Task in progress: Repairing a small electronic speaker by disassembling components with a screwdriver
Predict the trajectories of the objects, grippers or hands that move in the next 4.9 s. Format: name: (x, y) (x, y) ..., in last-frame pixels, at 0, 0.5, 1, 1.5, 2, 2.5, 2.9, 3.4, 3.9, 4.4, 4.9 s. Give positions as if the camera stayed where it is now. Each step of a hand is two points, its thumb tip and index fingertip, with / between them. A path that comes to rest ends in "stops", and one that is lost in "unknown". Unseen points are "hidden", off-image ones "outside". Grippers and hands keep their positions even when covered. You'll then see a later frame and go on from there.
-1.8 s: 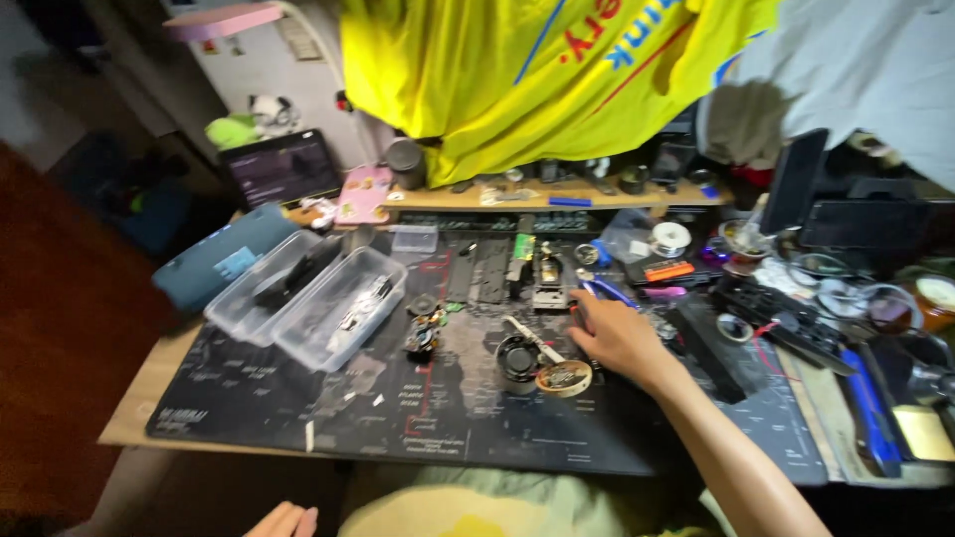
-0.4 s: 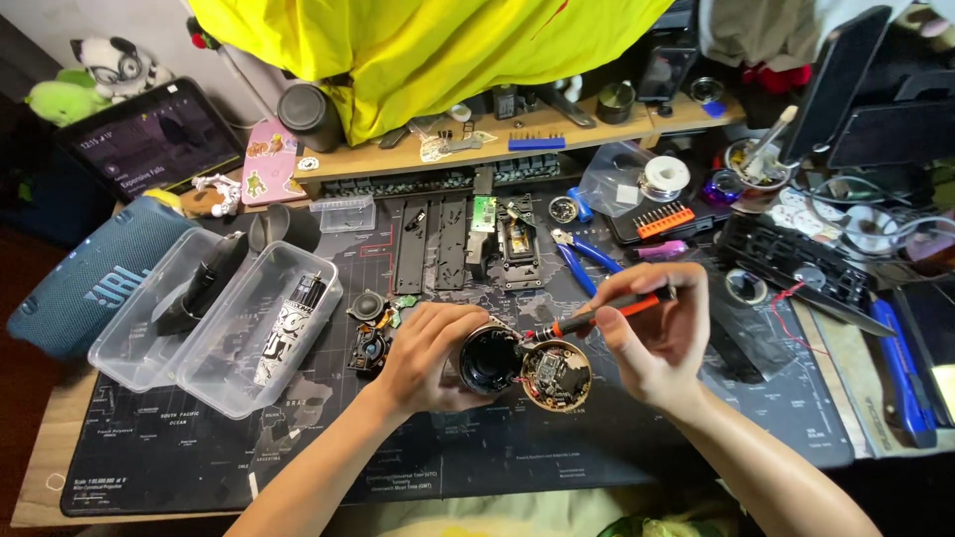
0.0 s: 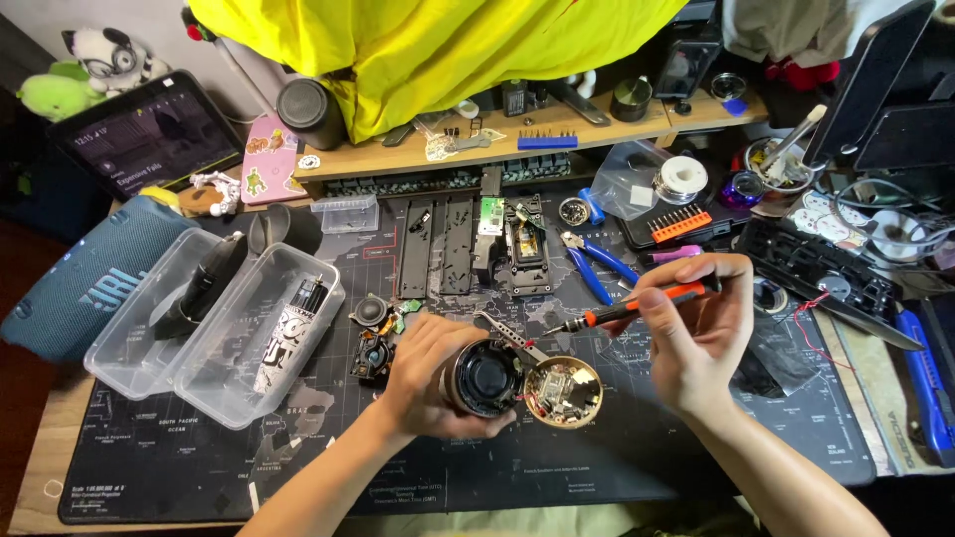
champagne cylindrical speaker body with black driver: (479, 377) (486, 390) (475, 387) (472, 382) (473, 372) (485, 377) (482, 371) (495, 397) (498, 403) stops
round gold speaker base with circuit board: (563, 392) (565, 381) (551, 360) (547, 360) (544, 350) (554, 372) (553, 363) (557, 396) (558, 395) (559, 392) (557, 400)
orange and black screwdriver: (633, 307) (639, 313) (631, 336) (682, 278) (629, 292) (580, 305) (612, 272) (651, 260) (586, 304) (581, 308) hidden
left hand: (516, 416)/(487, 339) (492, 421)/(472, 351) (483, 414)/(456, 359) (474, 420)/(452, 348) (493, 414)/(453, 342) (506, 409)/(481, 349) (512, 405)/(479, 340) (510, 428)/(511, 363) (500, 428)/(507, 363) (497, 379)/(510, 357) (503, 399)/(511, 357)
right hand: (642, 282)/(683, 272) (657, 292)/(688, 282) (639, 318)/(675, 312) (694, 255)/(712, 207) (589, 300)/(549, 299) (533, 353)/(528, 344) (578, 297)/(569, 301) (654, 249)/(655, 185) (574, 290)/(578, 254) (567, 295)/(571, 264) (540, 352)/(546, 330)

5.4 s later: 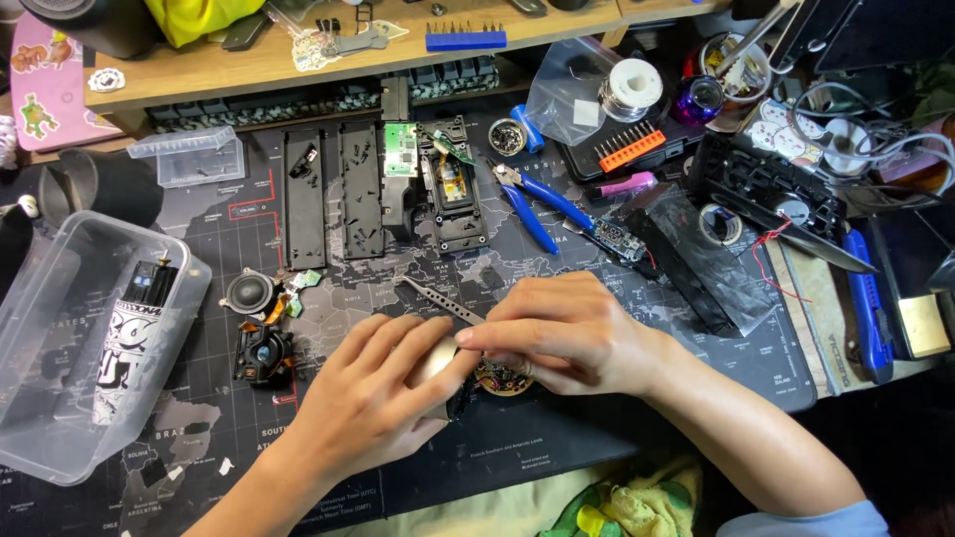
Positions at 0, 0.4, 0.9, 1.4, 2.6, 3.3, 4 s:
left hand: (447, 387)/(474, 351) (489, 404)/(507, 388) (486, 388)/(496, 372) (491, 387)/(496, 375) (491, 384)/(498, 376) (492, 384)/(498, 375) (484, 385)/(497, 376)
right hand: (501, 353)/(464, 337) (511, 363)/(464, 338) (521, 364)/(465, 343) (508, 362)/(463, 349) (526, 338)/(474, 332) (495, 329)/(464, 306) (492, 351)/(465, 302)

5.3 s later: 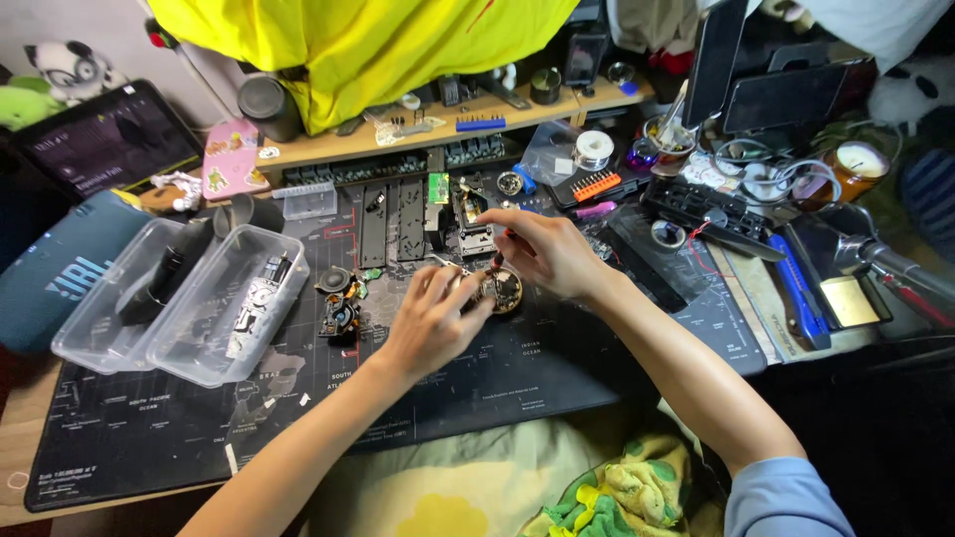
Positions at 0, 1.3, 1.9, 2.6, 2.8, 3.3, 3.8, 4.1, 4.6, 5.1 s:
champagne cylindrical speaker body with black driver: (452, 292) (454, 273) stops
round gold speaker base with circuit board: (500, 291) (495, 267) stops
orange and black screwdriver: (497, 246) (492, 213) (492, 210) stops
left hand: (488, 302)/(489, 301) (477, 280)/(484, 274) stops
right hand: (502, 240)/(481, 218) (479, 229)/(481, 179) (484, 222)/(480, 177) (487, 225)/(486, 168) stops

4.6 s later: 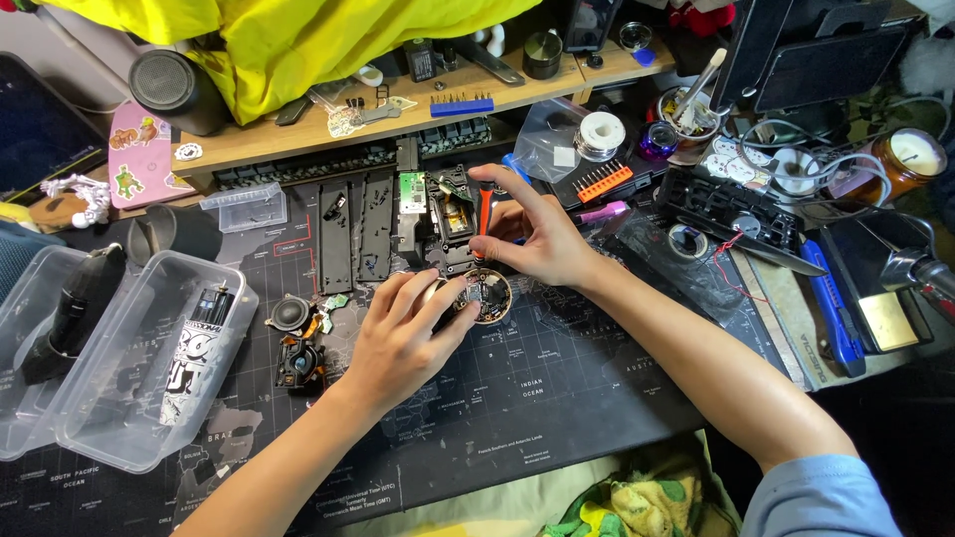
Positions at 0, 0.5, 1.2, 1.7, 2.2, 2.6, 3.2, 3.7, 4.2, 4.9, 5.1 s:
orange and black screwdriver: (483, 221) (481, 222) (480, 227) (479, 231) (475, 234) stops
right hand: (472, 245)/(472, 171) (475, 245)/(465, 170) (472, 248)/(464, 185) (470, 255)/(463, 189) (471, 253)/(457, 197) (466, 257)/(458, 196) (473, 258)/(457, 202) (470, 255)/(457, 194) (475, 258)/(457, 206) stops

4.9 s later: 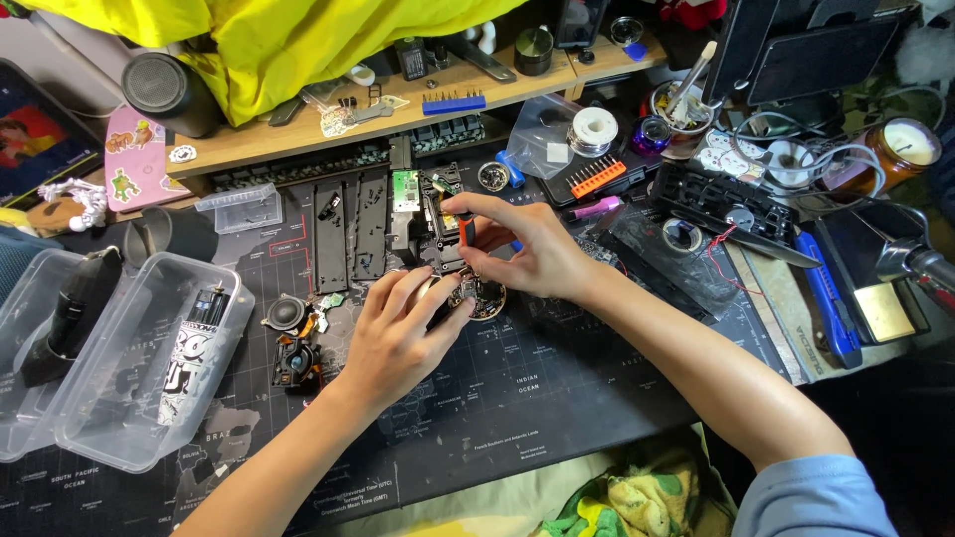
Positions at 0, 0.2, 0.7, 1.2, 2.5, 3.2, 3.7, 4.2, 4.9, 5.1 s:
orange and black screwdriver: (466, 236) (466, 237) (463, 238) (464, 238) (468, 238) (469, 238) (480, 230) (493, 213) (517, 197) (492, 208)
left hand: (458, 308)/(465, 305) (460, 305)/(467, 304) (457, 306)/(464, 303) (462, 307)/(467, 306) (454, 314)/(467, 304) (455, 314)/(465, 307) (456, 313)/(467, 305) (474, 325)/(468, 298) (446, 287)/(440, 292) (435, 281)/(426, 285)
right hand: (462, 253)/(446, 204) (462, 255)/(447, 207) (458, 252)/(443, 204) (459, 257)/(447, 208) (466, 254)/(454, 203) (459, 248)/(448, 203) (480, 239)/(466, 181) (493, 216)/(499, 149) (507, 198)/(534, 139) (481, 209)/(490, 164)

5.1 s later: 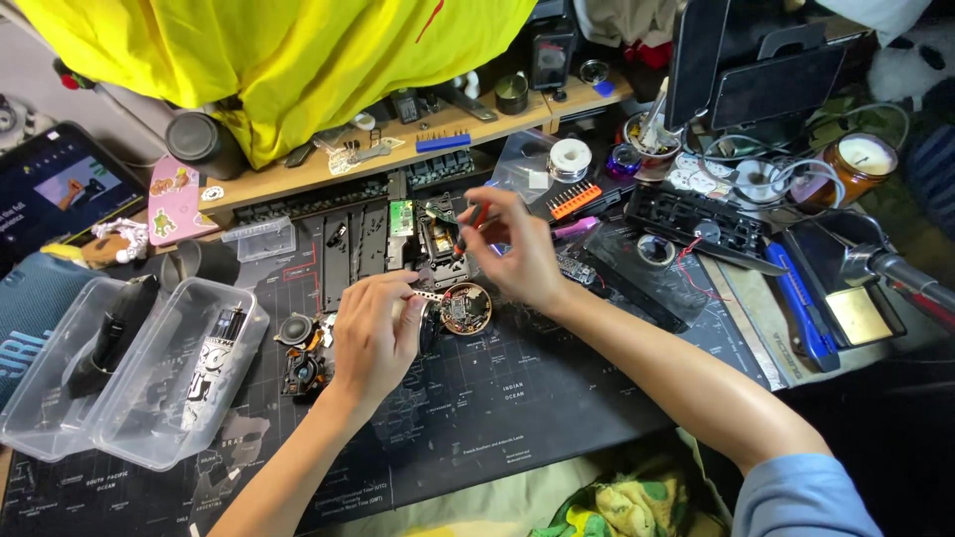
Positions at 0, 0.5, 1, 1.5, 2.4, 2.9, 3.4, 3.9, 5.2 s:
orange and black screwdriver: (470, 230) (465, 237) (468, 224) (470, 222) (488, 208) (487, 213) (496, 203) stops
left hand: (419, 295)/(413, 300) (416, 298)/(411, 301) (402, 295)/(403, 297) (397, 288)/(398, 290) (451, 253)/(456, 254) (457, 260)/(464, 263) (456, 254)/(459, 256) (452, 261)/(455, 255) (433, 273)/(431, 270)
right hand: (461, 231)/(465, 192) (454, 242)/(453, 206) (463, 226)/(466, 192) (467, 224)/(467, 184) (488, 205)/(500, 168) (485, 210)/(493, 174) (494, 200)/(504, 163) stops

